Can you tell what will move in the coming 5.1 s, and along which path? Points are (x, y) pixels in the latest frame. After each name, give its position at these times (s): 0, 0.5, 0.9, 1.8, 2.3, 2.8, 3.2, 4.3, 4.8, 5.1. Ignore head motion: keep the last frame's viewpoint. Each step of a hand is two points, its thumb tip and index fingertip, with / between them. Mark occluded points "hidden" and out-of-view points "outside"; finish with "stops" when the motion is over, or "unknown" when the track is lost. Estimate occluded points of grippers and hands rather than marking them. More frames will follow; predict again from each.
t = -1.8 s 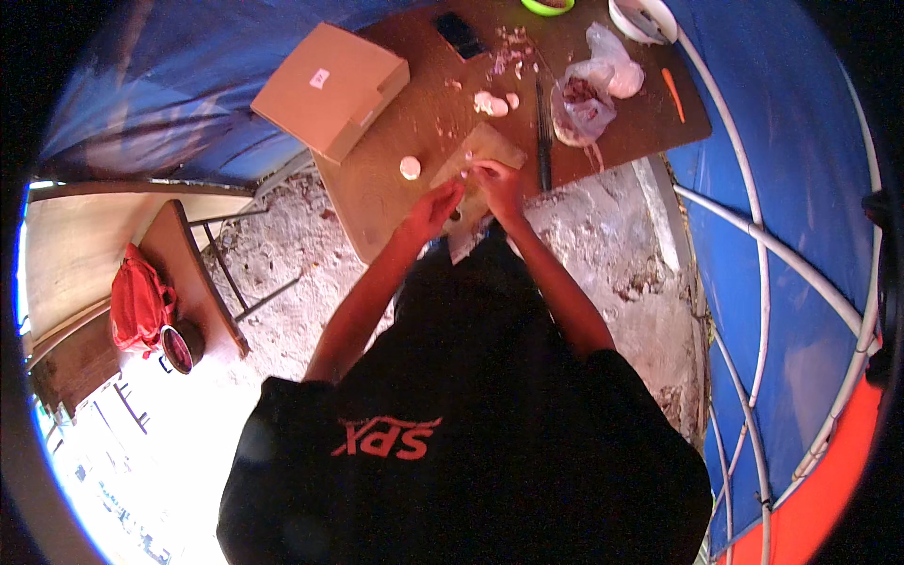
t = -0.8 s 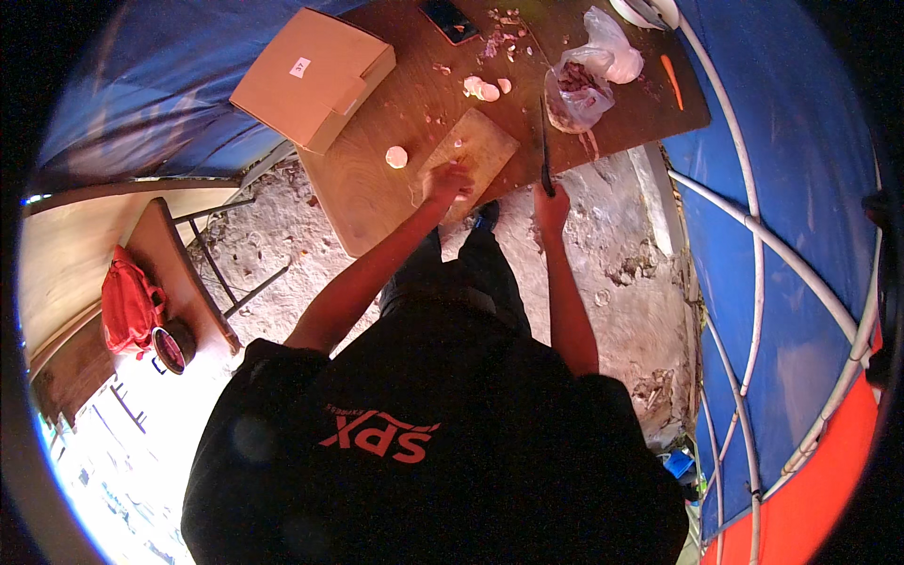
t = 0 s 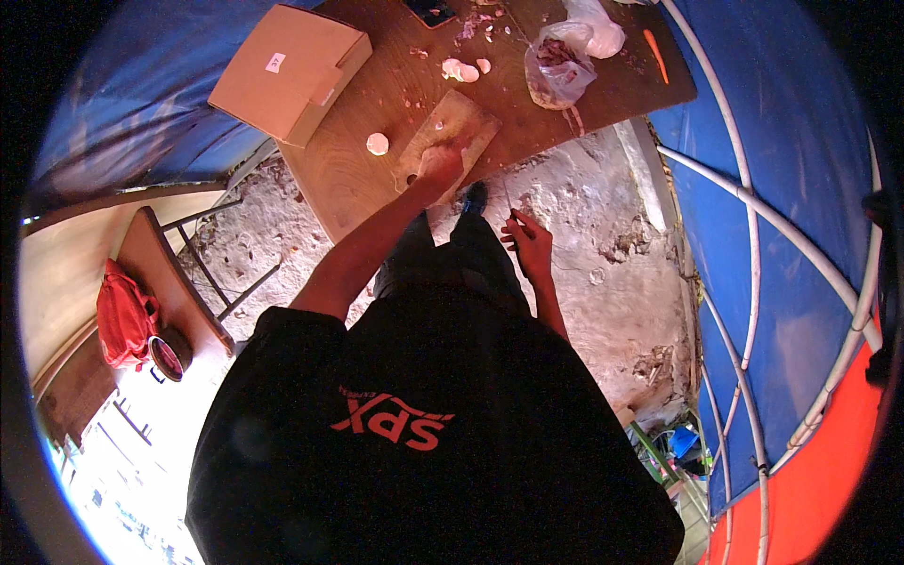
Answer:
black kitchen knife: (510, 205) (497, 197) (496, 181) (502, 184) (501, 180) (500, 180) (500, 181) (491, 172) (495, 178) (498, 184)
left hand: (457, 154)/(465, 123) (459, 142)/(447, 122) (456, 141)/(442, 127) (454, 142)/(447, 142) stops
right hand: (511, 220)/(512, 209) (502, 207)/(500, 203) (506, 198)/(501, 192) (509, 209)/(509, 202) (506, 202)/(506, 196) (504, 203)/(505, 197) (504, 202)/(505, 196) (497, 196)/(498, 192) (501, 200)/(499, 195) (505, 209)/(506, 201)

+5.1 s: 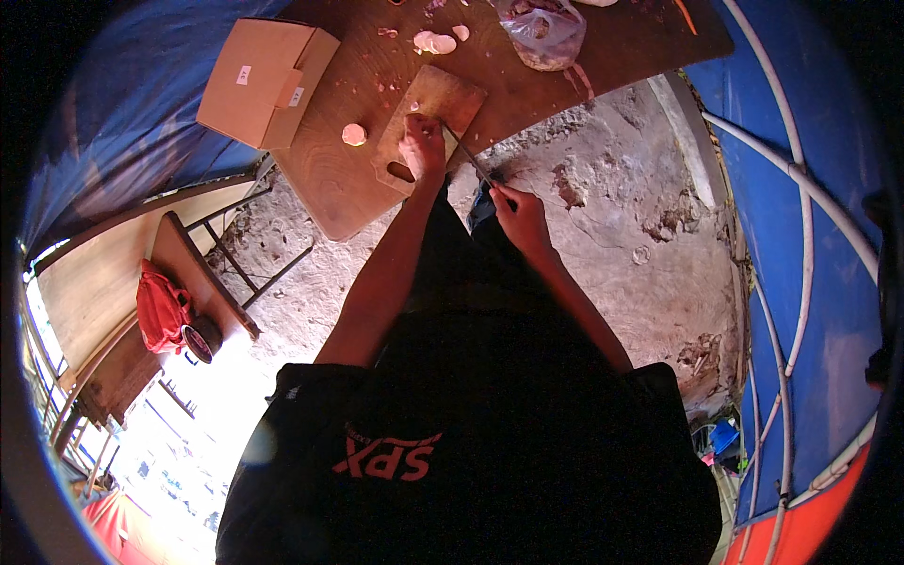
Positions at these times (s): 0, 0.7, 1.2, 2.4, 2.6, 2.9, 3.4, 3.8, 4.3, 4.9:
black kitchen knife: (477, 165) (470, 159) (471, 161) (484, 175) (483, 167) (475, 166) (484, 171) (480, 150) (481, 155) (468, 148)
left hand: (431, 122)/(424, 119) (429, 121)/(423, 119) (430, 123)/(422, 119) (440, 121)/(426, 122) (434, 121)/(424, 122) (433, 122)/(423, 120) (432, 128)/(420, 123) (402, 140)/(393, 139) (416, 122)/(402, 121) (420, 128)/(419, 145)
right hand: (492, 192)/(497, 182) (484, 182)/(486, 173) (484, 181)/(486, 172) (499, 195)/(495, 190) (489, 196)/(489, 177) (491, 200)/(492, 174) (497, 197)/(496, 174) (497, 182)/(496, 162) (503, 189)/(516, 184) (486, 176)/(495, 168)

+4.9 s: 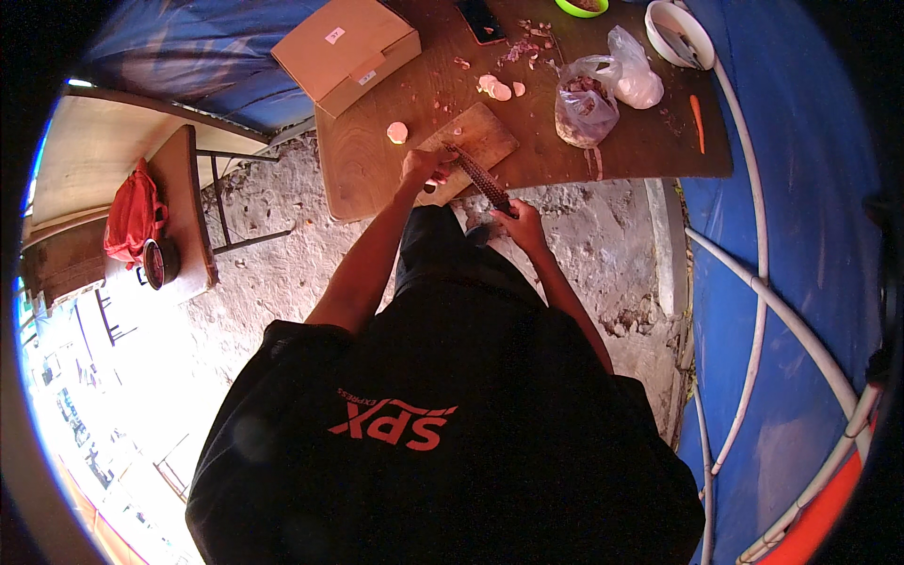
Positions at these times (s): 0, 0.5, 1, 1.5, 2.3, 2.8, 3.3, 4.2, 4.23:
black kitchen knife: (486, 184) (483, 183) (481, 186) (484, 189) (500, 198) stops
left hand: (453, 152)/(444, 167) (456, 157)/(443, 170) (457, 161)/(441, 173) (447, 158)/(435, 172) (466, 151)/(459, 132) (466, 147)/(458, 132) (466, 147)/(459, 130) (462, 148)/(457, 142) (461, 146)/(457, 141)
right hand: (492, 212)/(501, 210) (486, 201)/(502, 222) (485, 205)/(504, 228) (485, 210)/(497, 227) (500, 212)/(506, 227) (497, 215)/(503, 231) stops

